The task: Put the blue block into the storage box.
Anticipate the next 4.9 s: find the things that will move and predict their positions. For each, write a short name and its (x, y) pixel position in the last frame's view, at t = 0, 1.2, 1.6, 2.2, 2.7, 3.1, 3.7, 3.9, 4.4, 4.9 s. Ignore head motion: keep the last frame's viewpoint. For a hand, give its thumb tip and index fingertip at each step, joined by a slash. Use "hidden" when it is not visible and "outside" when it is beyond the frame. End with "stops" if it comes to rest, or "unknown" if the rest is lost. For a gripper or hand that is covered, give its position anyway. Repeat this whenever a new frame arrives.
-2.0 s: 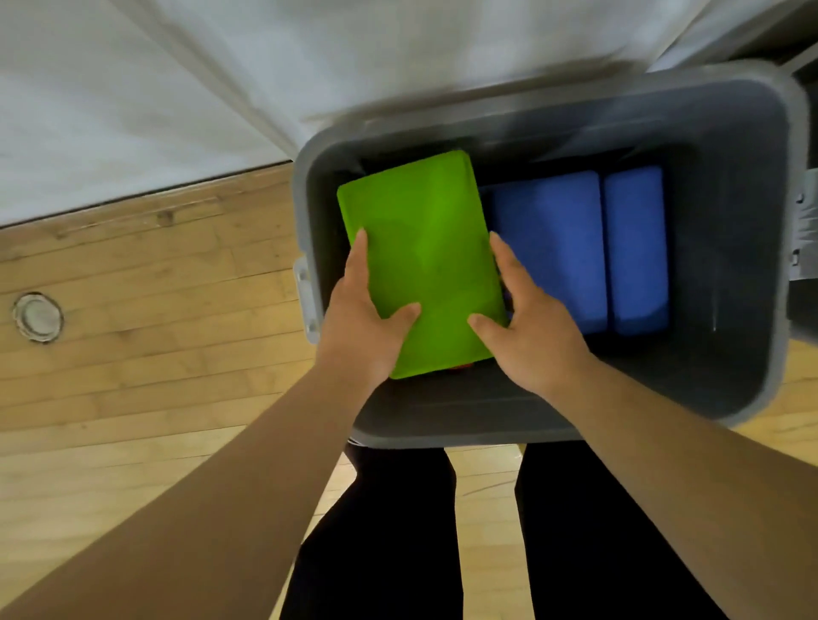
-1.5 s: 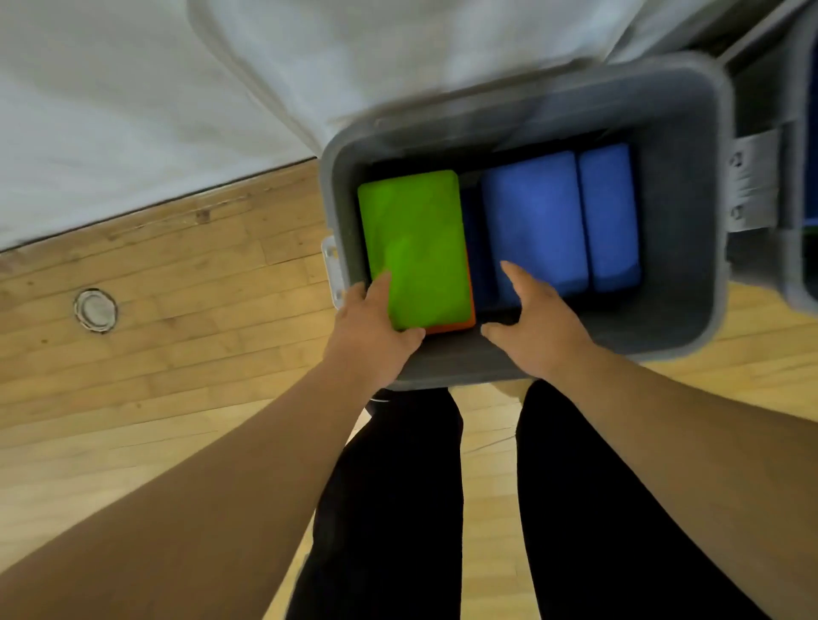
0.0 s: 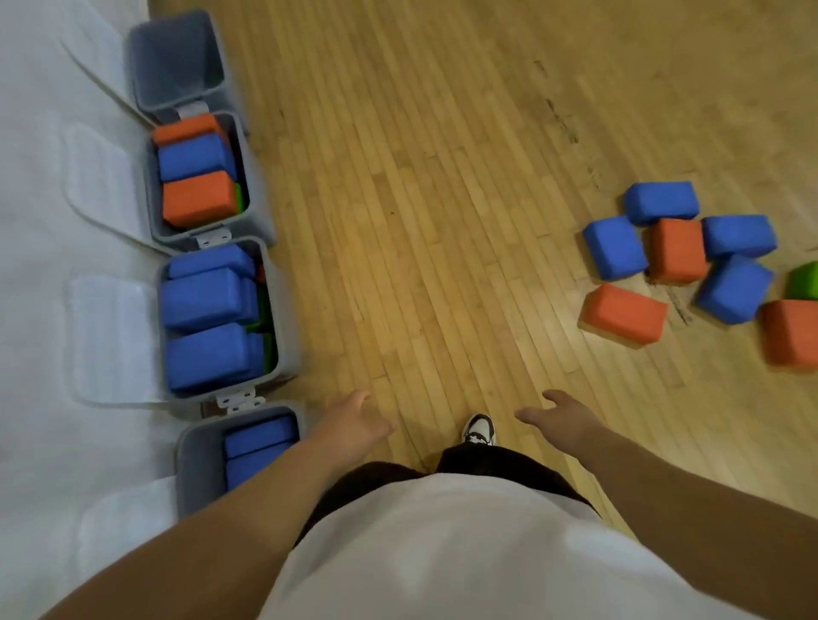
blue foam block: (661, 201) (661, 201) (661, 201) (661, 201) (672, 203) (663, 201) (697, 176) (756, 147) (757, 81) (580, 112)
blue foam block: (615, 247) (615, 247) (615, 247) (615, 247) (615, 247) (618, 246) (662, 197) (706, 166) (669, 78) (502, 89)
left hand: (399, 418)/(370, 388) (651, 50)/(637, 51) (691, 2)/(674, 6) (688, 147)/(693, 147) (655, 192)/(674, 185) (650, 197)/(674, 186) (694, 162)/(722, 166) (748, 125)/(786, 143) (759, 55)/(797, 108) (597, 99)/(612, 146)
right hand: (517, 410)/(544, 394) (693, 119)/(700, 147) (787, 22)/(794, 52) (680, 178)/(687, 200) (643, 206)/(659, 223) (626, 243)/(638, 281) (670, 195)/(683, 226) (708, 165)/(723, 204) (674, 68)/(650, 99) (496, 70)/(450, 88)

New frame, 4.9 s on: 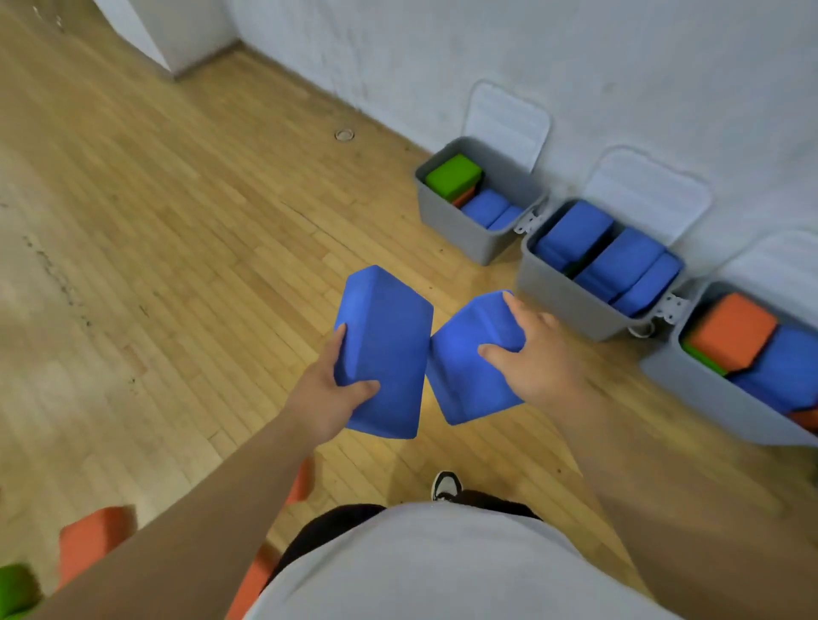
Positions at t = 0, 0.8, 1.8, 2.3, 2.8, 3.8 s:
blue foam block: (385, 352) (413, 157) (487, 143) (485, 200) (484, 197) (478, 106)
blue foam block: (474, 359) (484, 180) (516, 159) (509, 194) (508, 195) (500, 110)
left hand: (375, 380)/(343, 322) (404, 168)/(389, 139) (474, 148)/(469, 136) (469, 203)/(470, 192) (466, 202)/(468, 187) (439, 110)/(426, 117)
right hand: (486, 341)/(511, 290) (495, 159)/(520, 133) (526, 150)/(542, 144) (519, 175)/(523, 181) (513, 187)/(528, 177) (487, 115)/(506, 127)

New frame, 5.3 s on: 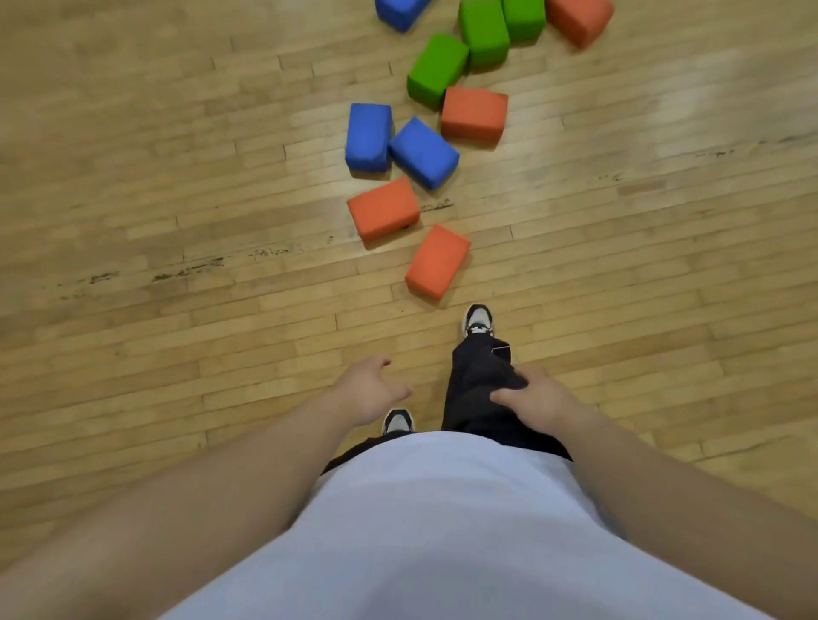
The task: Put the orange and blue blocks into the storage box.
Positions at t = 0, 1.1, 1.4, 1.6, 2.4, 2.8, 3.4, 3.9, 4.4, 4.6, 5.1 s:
orange foam block: (383, 210) (383, 210) (383, 210) (382, 209) (391, 171) (388, 164) outside (368, 30) (475, 261) (526, 419) outside
blue foam block: (424, 153) (424, 153) (424, 153) (424, 153) (419, 154) (423, 152) outside (448, 104) (466, 394) (464, 546) outside
left hand: (413, 385)/(390, 358) (329, 148)/(318, 154) (367, 191)/(346, 198) (372, 214)/(344, 219) (388, 165)/(375, 147) (385, 160)/(367, 144) outside (364, 23)/outside (474, 260)/(535, 257) (525, 420)/(592, 431) outside
right hand: (488, 392)/(506, 379) (390, 109)/(405, 107) (399, 176)/(409, 164) (399, 201)/(404, 182) (422, 173)/(441, 140) (431, 160)/(444, 139) outside (439, 109)/(475, 95) (464, 399)/(505, 413) (466, 560)/(501, 587) outside

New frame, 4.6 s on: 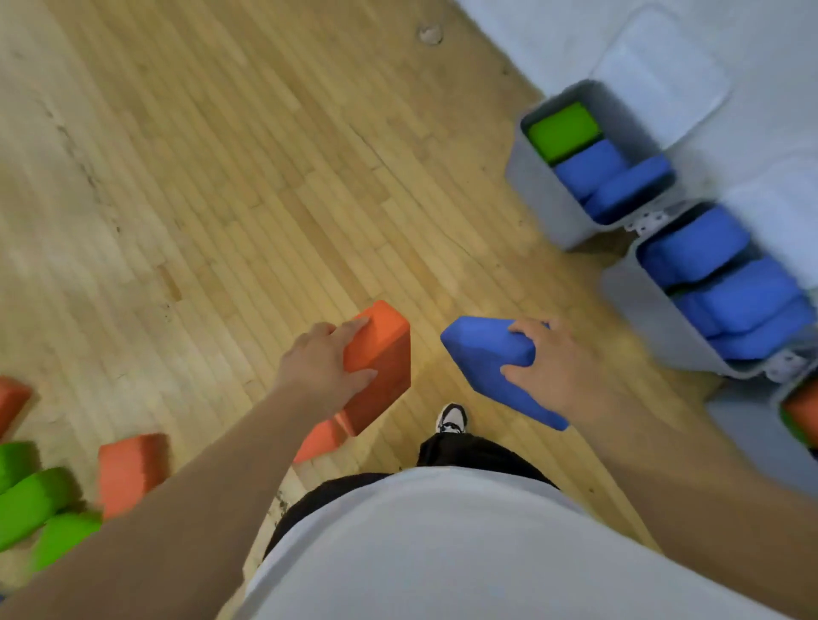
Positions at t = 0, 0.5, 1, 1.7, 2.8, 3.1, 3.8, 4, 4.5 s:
orange foam block: (376, 366) (511, 192) (534, 50) outside (581, 110) (584, 119) (584, 109) stops
blue foam block: (500, 367) (596, 247) (603, 115) (704, 53) (622, 132) (612, 152) stops
left hand: (376, 369)/(362, 313) (510, 183)/(516, 131) (535, 32)/outside outside (595, 92)/(607, 93) (583, 136)/(610, 117) (588, 89)/(591, 84) (610, 15)/(609, 22) outside
right hand: (506, 367)/(512, 329) (611, 239)/(633, 216) (622, 94)/(656, 89) (730, 36)/(736, 46) (621, 145)/(638, 157) (585, 163)/(606, 165) (614, 115)/(632, 134) (658, 55)/(670, 87) (600, 40)/(593, 92)

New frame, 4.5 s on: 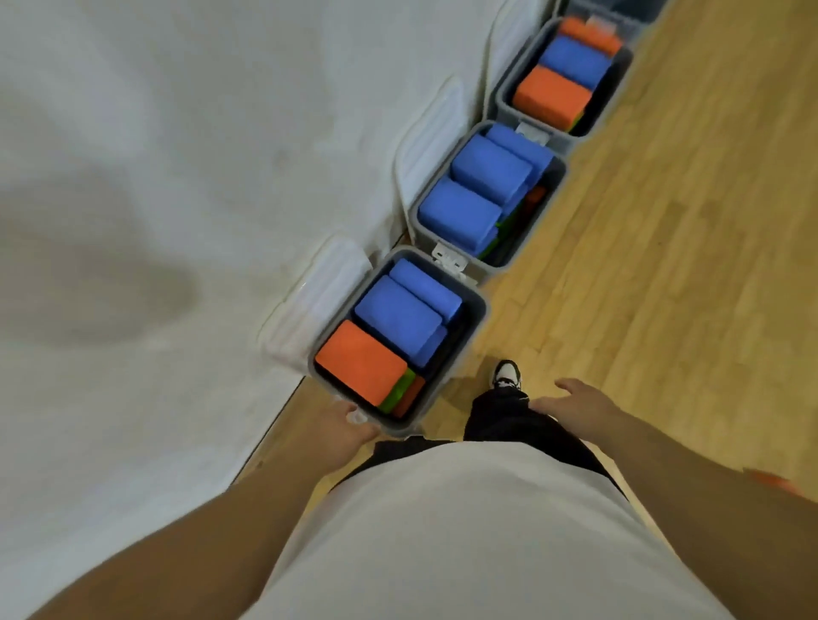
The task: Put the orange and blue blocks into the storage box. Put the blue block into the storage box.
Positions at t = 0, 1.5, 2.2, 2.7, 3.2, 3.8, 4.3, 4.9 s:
left hand: (382, 429)/(366, 408) outside outside outside outside outside outside outside
right hand: (528, 400)/(553, 381) outside outside outside outside outside outside outside

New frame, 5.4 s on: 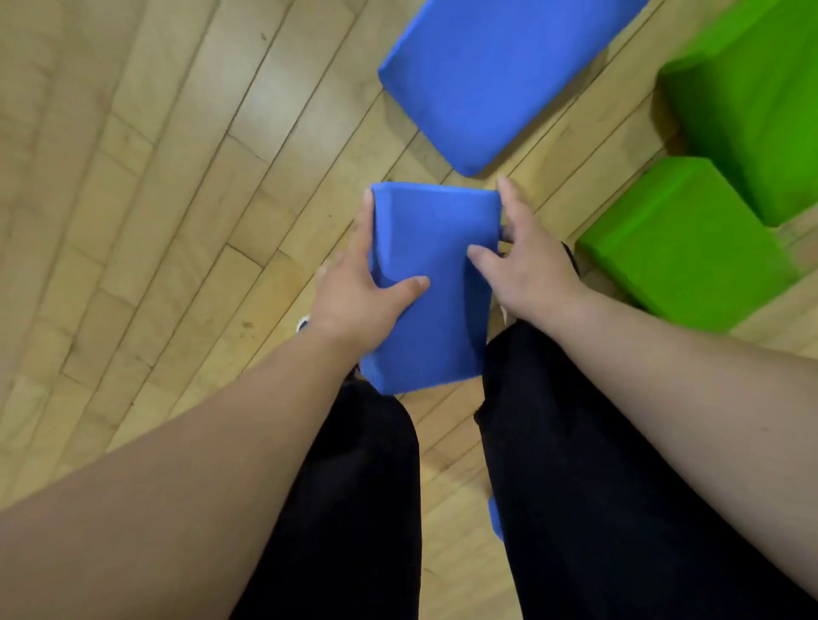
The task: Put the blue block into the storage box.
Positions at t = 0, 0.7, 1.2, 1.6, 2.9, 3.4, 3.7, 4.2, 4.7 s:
blue foam block: (432, 284) (387, 248) hidden hidden outside outside outside outside outside
blue foam block: (505, 64) (497, 14) hidden hidden outside outside outside outside outside
left hand: (425, 273)/(364, 185) (414, 187)/(391, 86) unknown
right hand: (473, 246)/(505, 171) (540, 48)/outside unknown

